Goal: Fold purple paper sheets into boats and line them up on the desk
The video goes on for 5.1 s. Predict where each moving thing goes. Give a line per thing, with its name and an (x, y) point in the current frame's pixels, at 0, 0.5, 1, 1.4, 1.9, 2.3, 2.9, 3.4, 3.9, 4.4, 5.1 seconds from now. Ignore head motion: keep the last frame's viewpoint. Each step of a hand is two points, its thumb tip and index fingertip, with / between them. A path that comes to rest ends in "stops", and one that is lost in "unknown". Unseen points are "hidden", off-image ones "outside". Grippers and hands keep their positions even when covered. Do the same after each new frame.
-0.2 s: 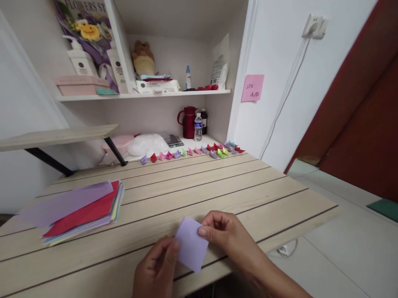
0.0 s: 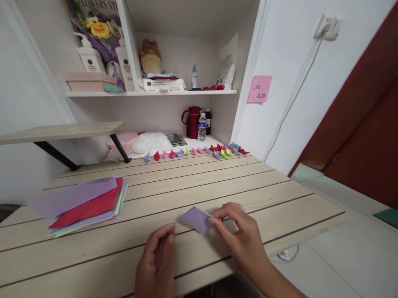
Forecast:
folded purple paper: (198, 220) (199, 240) (203, 248) (202, 254) (204, 257) (201, 265) (200, 263) (204, 264) (205, 263) (206, 261) (210, 265)
left hand: (176, 234)/(174, 229) (186, 269)/(201, 252) (167, 259)/(181, 242) (203, 287)/(205, 258) (211, 293)/(206, 265) (154, 268)/(160, 259) (174, 290)/(186, 268) (174, 288)/(185, 265) (171, 291)/(190, 255) (171, 292)/(189, 256) (172, 290)/(197, 259)
right hand: (210, 220)/(211, 227) (207, 278)/(205, 270) (206, 256)/(197, 240) (208, 264)/(200, 242) (205, 233)/(196, 224) (201, 248)/(186, 232) (207, 245)/(181, 236) (201, 245)/(188, 248) (201, 246)/(185, 244) (202, 241)/(189, 244) (200, 241)/(193, 251)

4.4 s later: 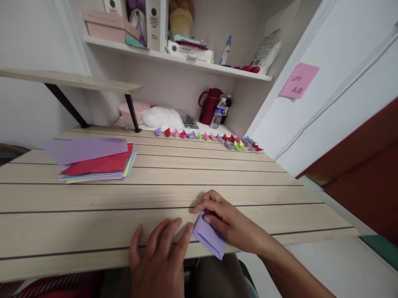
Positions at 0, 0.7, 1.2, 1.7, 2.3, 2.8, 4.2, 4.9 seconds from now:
folded purple paper: (210, 235) (213, 239) (214, 242) (221, 243) (213, 239) (213, 242) (217, 236) (217, 234)
left hand: (171, 252)/(193, 227) (172, 251)/(200, 231) (194, 251)/(200, 235) (185, 251)/(195, 233) (186, 249)/(196, 231) (178, 250)/(196, 234) (227, 269)/(220, 223) (197, 252)/(218, 232)
right hand: (207, 217)/(195, 216) (206, 216)/(197, 224) (202, 222)/(201, 229) (206, 224)/(207, 229) (204, 216)/(203, 223) (203, 220)/(200, 229) (213, 264)/(211, 219) (233, 258)/(217, 234)

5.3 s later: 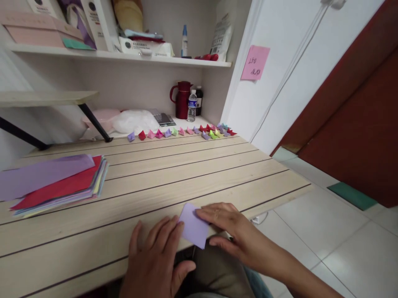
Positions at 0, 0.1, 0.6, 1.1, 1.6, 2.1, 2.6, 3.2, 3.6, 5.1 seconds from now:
folded purple paper: (193, 225) (194, 225) (195, 224) (193, 222) (193, 222) (195, 219) stops
left hand: (185, 256)/(185, 226) (184, 244)/(187, 220) (186, 243)/(188, 215) (183, 234)/(186, 214) (188, 233)/(185, 214) (189, 225)/(185, 214) (185, 222)/(183, 213) (177, 217)/(185, 212) (181, 221)/(186, 213) (177, 234)/(198, 222)
right hand: (208, 244)/(195, 214) (209, 238)/(195, 213) (207, 240)/(194, 216) (208, 220)/(198, 218) (203, 225)/(196, 218) (204, 234)/(195, 217) (204, 216)/(196, 215) (202, 234)/(193, 207) (200, 221)/(193, 210) (201, 222)/(194, 209)

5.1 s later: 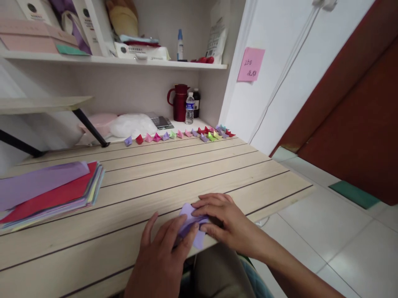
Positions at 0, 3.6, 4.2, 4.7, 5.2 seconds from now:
right hand: (201, 231)/(193, 217) (201, 210)/(193, 209) (197, 212)/(190, 211) (218, 207)/(208, 198) (217, 237)/(211, 214)

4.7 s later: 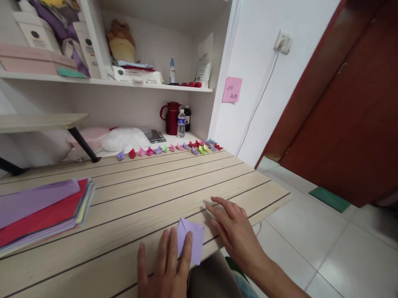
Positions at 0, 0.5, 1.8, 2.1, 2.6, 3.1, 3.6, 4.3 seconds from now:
folded purple paper: (190, 241) (190, 240) (196, 256) (184, 263) (178, 262) (181, 260) (180, 250) (179, 248)
right hand: (210, 219)/(201, 211) (211, 249)/(204, 226) (193, 257)/(189, 249) (186, 264)/(179, 250) (189, 293)/(175, 255) (195, 266)/(176, 253) (193, 252)/(191, 255) (187, 246)/(191, 245)

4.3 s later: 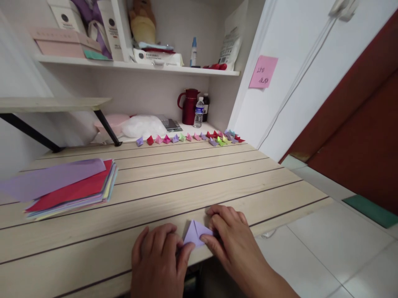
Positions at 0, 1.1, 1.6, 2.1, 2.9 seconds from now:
right hand: (205, 233)/(209, 234) (206, 228)/(212, 231) (204, 234)/(214, 235) (239, 237)/(225, 222) (217, 256)/(206, 230)

